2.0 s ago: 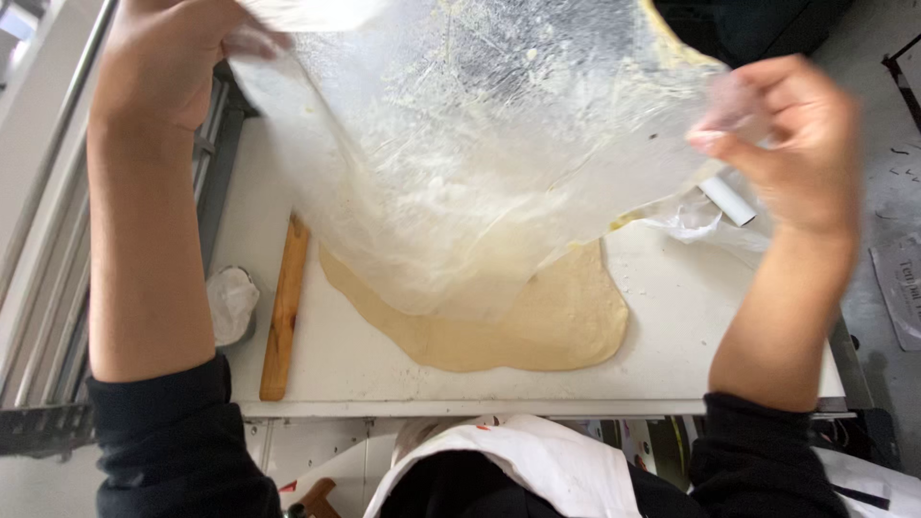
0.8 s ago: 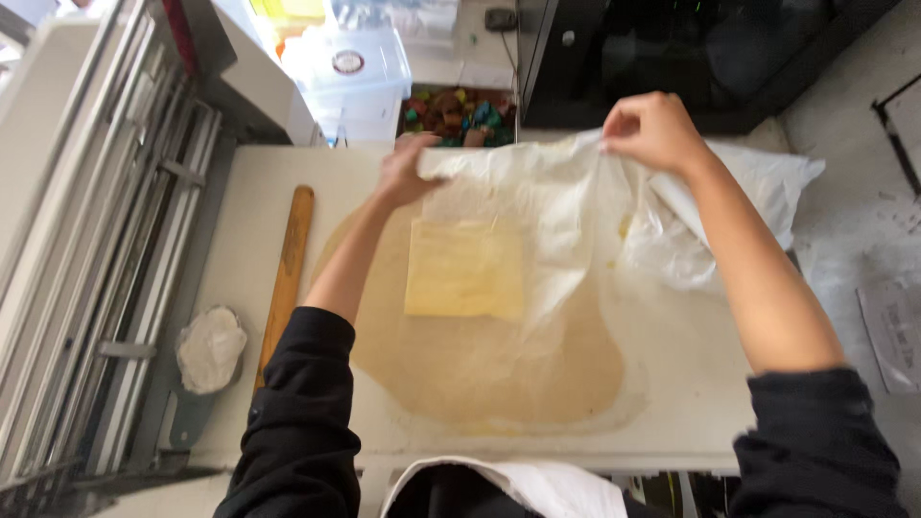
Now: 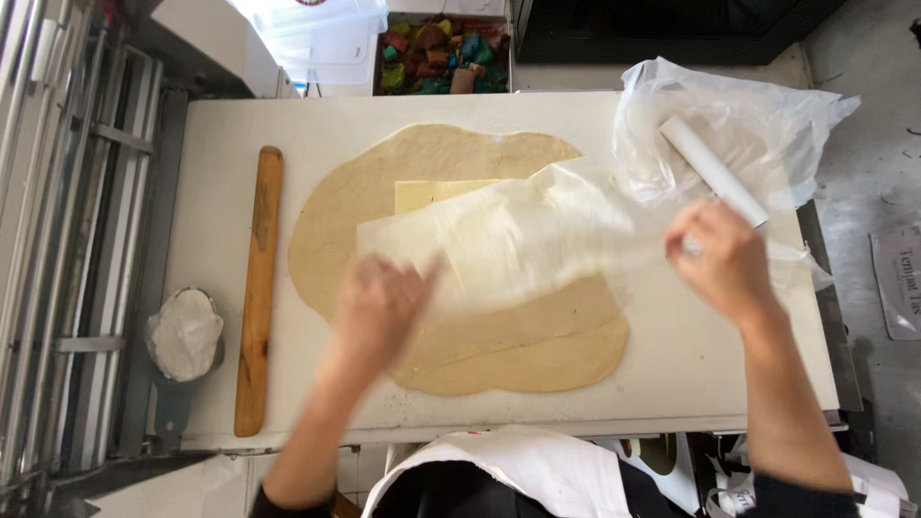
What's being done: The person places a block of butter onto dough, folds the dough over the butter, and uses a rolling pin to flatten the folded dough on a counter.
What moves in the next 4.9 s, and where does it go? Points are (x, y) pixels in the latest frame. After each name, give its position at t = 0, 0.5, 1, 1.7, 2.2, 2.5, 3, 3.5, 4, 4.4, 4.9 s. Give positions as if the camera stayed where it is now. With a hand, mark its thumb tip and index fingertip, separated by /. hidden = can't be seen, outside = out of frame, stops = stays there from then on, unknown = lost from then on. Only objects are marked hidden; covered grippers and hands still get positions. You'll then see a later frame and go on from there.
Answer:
translucent butter-smeared plastic sheet: (511, 259) (487, 288) (483, 282) (513, 220) (503, 194) (528, 263) (490, 287) (498, 291) (583, 325) (749, 353) (746, 379)
left hand: (399, 300)/(437, 256) (370, 250)/(361, 228) (335, 242)/(335, 240) (487, 234)/(468, 179) (445, 290)/(404, 216) (463, 252)/(471, 254) (440, 285)/(420, 303) (457, 285)/(466, 290) (474, 355)/(470, 305) (604, 371)/(622, 328) (368, 352)/(346, 319)
right hand: (671, 241)/(675, 242) (588, 181)/(572, 165) (600, 198)/(595, 196) (594, 269)/(625, 192) (621, 193)/(619, 195) (655, 186)/(587, 221) (565, 299)/(576, 292) (590, 288)/(570, 285) (680, 405)/(779, 378) (852, 333)/outside (679, 350)/(718, 311)

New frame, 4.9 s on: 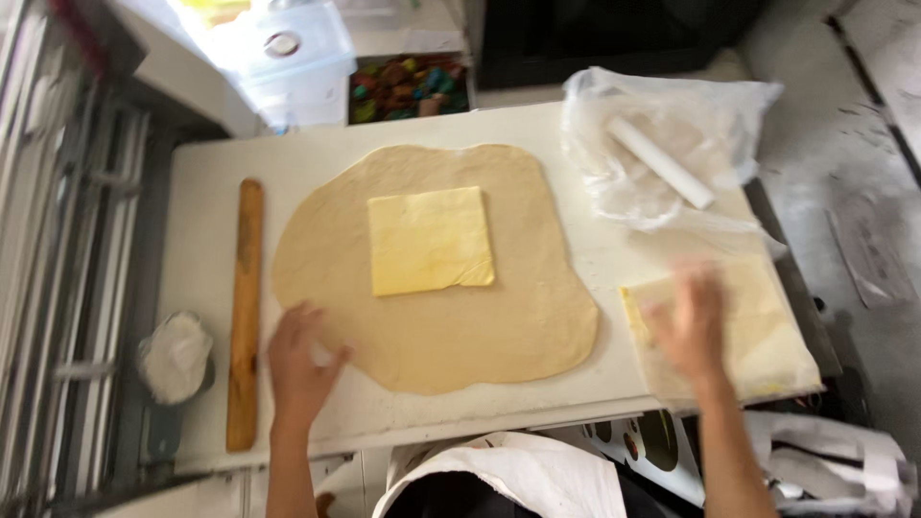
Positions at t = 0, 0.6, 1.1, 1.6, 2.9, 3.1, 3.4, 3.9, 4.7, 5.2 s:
rolled-out sheet of dough: (435, 269) (435, 269) (435, 264) (451, 263) (484, 268) (487, 281) (470, 275) (461, 273) (438, 268) (434, 269)
left hand: (348, 345)/(323, 315) (310, 305)/(277, 289) (295, 270)/(245, 270) (368, 229)/(367, 216) (418, 175)/(390, 144) (462, 167)/(438, 137) (539, 164)/(546, 142) (557, 140)/(529, 146) (442, 140)/(427, 147) (430, 298)/(451, 314)
right hand: (646, 304)/(677, 262) (559, 282)/(574, 249) (433, 319)/(431, 285) (425, 247)/(417, 229) (384, 373)/(376, 317) (433, 365)/(426, 319) (547, 314)/(573, 279) (558, 301)/(572, 304) (419, 342)/(416, 329) (446, 327)/(453, 300)

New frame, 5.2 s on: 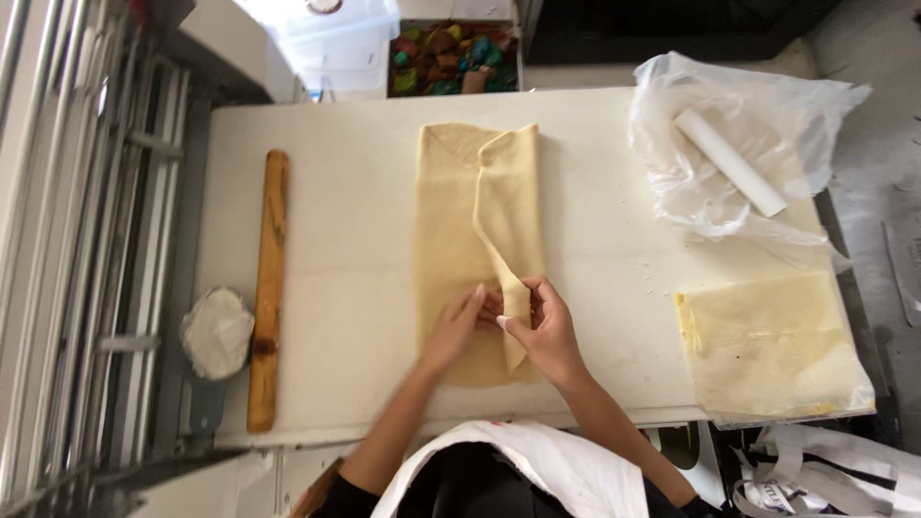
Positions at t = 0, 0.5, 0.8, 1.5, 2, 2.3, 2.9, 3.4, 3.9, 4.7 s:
rolled-out sheet of dough: (479, 253) (473, 253) (474, 245) (479, 249) (477, 251) (477, 250) (518, 251) (515, 251) (475, 252) (477, 250)
left hand: (484, 286)/(502, 303) (456, 297)/(458, 278) (450, 301)/(448, 274) (428, 335)/(421, 306) (454, 320)/(433, 316) (497, 317)/(482, 306) (487, 294)/(477, 286) (458, 293)/(462, 283) (320, 319)/(324, 314) (447, 374)/(450, 359)
right hand: (501, 316)/(509, 290) (467, 376)/(474, 315) (484, 366)/(493, 318) (546, 364)/(515, 333) (456, 313)/(447, 284) (472, 283)/(469, 299) (629, 321)/(645, 293) (620, 322)/(637, 298) (624, 323)/(642, 300) (576, 363)/(571, 348)

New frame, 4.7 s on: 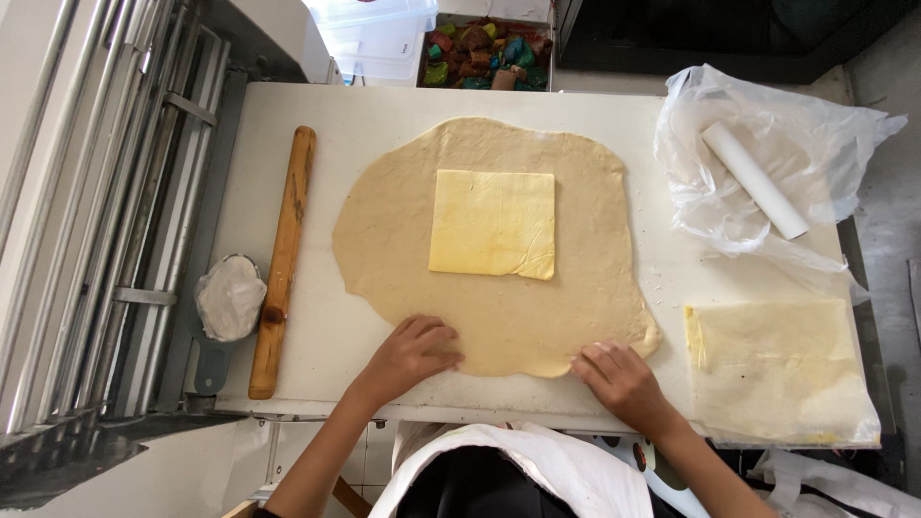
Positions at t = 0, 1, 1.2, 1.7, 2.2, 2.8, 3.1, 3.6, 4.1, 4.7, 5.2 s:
rolled-out sheet of dough: (494, 249) (484, 214) (486, 211) (484, 212) (484, 227) (492, 249) (488, 257) (493, 240) (468, 233) (461, 231) (450, 233)
left hand: (450, 367)/(456, 353) (445, 216)/(428, 199) (422, 226)/(401, 210) (424, 233)/(408, 231) (397, 315)/(408, 296) (439, 132)/(432, 107) (542, 154)/(547, 144) (586, 129)/(588, 125) (487, 123)/(491, 114) (469, 116)/(480, 108) (499, 148)/(485, 146)
right hand: (581, 372)/(577, 357) (574, 231)/(604, 231) (603, 229)/(625, 240) (592, 245)/(618, 240) (633, 325)/(654, 321) (594, 214)/(613, 181) (619, 303)/(650, 285) (605, 327)/(614, 324) (479, 337)/(484, 327) (442, 340)/(458, 318) (478, 316)/(461, 287)

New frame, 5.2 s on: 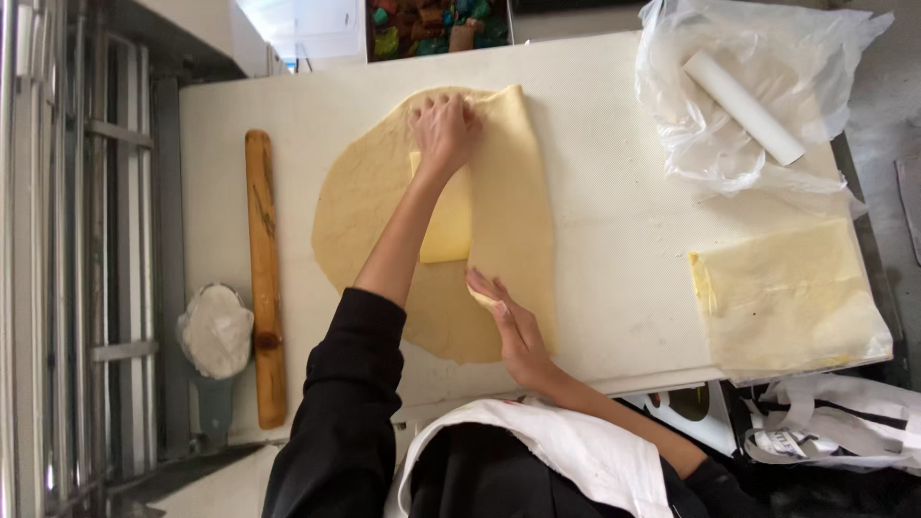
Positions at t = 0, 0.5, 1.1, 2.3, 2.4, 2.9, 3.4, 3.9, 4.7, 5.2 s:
rolled-out sheet of dough: (446, 227) (460, 245) (461, 245) (459, 239) (453, 247) (449, 255) (478, 282) (486, 248) stops
left hand: (481, 120)/(465, 120) (472, 100)/(459, 78) (472, 106)/(477, 83) (452, 81)/(443, 68) (423, 109)/(411, 95) (380, 282)/(333, 270) (385, 265)/(380, 267) (501, 268)/(497, 263) (479, 317)/(465, 292) (432, 286)/(430, 286)
right hand: (490, 313)/(467, 283) (448, 370)/(447, 307) (504, 156)/(521, 113) (476, 121)/(476, 82) (473, 123)/(473, 87) (365, 180)/(327, 157) (407, 143)/(400, 139) (495, 135)/(481, 139) (476, 253)/(454, 221) (494, 297)/(459, 268)

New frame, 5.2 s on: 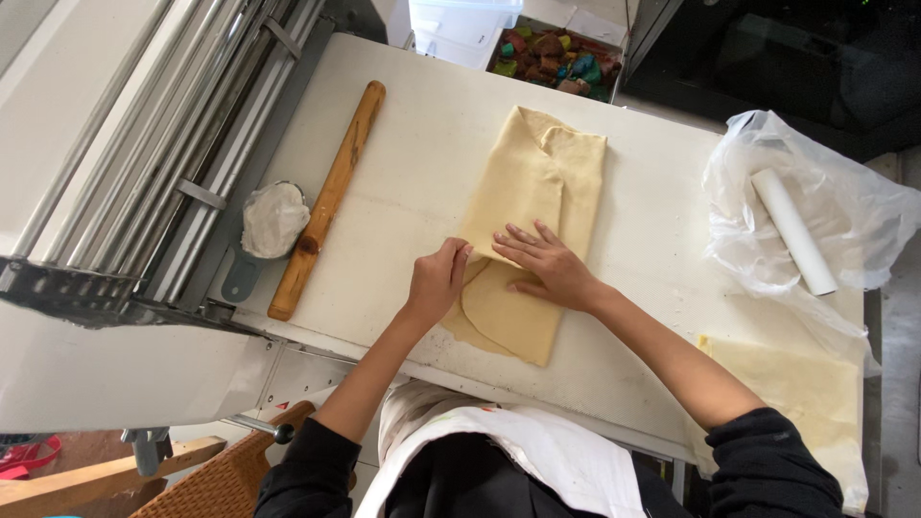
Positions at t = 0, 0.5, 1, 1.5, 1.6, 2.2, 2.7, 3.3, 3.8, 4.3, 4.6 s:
left hand: (468, 254)/(464, 255) (488, 284)/(488, 271) (497, 321)/(499, 301) (519, 288)/(509, 229) (518, 294)/(505, 230) (539, 126)/(543, 115) (549, 129)/(536, 103) (554, 141)/(538, 102) (546, 149)/(535, 117) (534, 190)/(529, 154) (511, 254)/(514, 215)
right hand: (516, 286)/(498, 246) (544, 292)/(515, 270) (552, 294)/(530, 290) (519, 303)/(513, 255) (526, 286)/(526, 237) (534, 159)/(553, 154) (539, 135)/(547, 136) (562, 125)/(590, 113) (567, 146)/(588, 120) (538, 203)/(567, 175) (518, 261)/(542, 221)

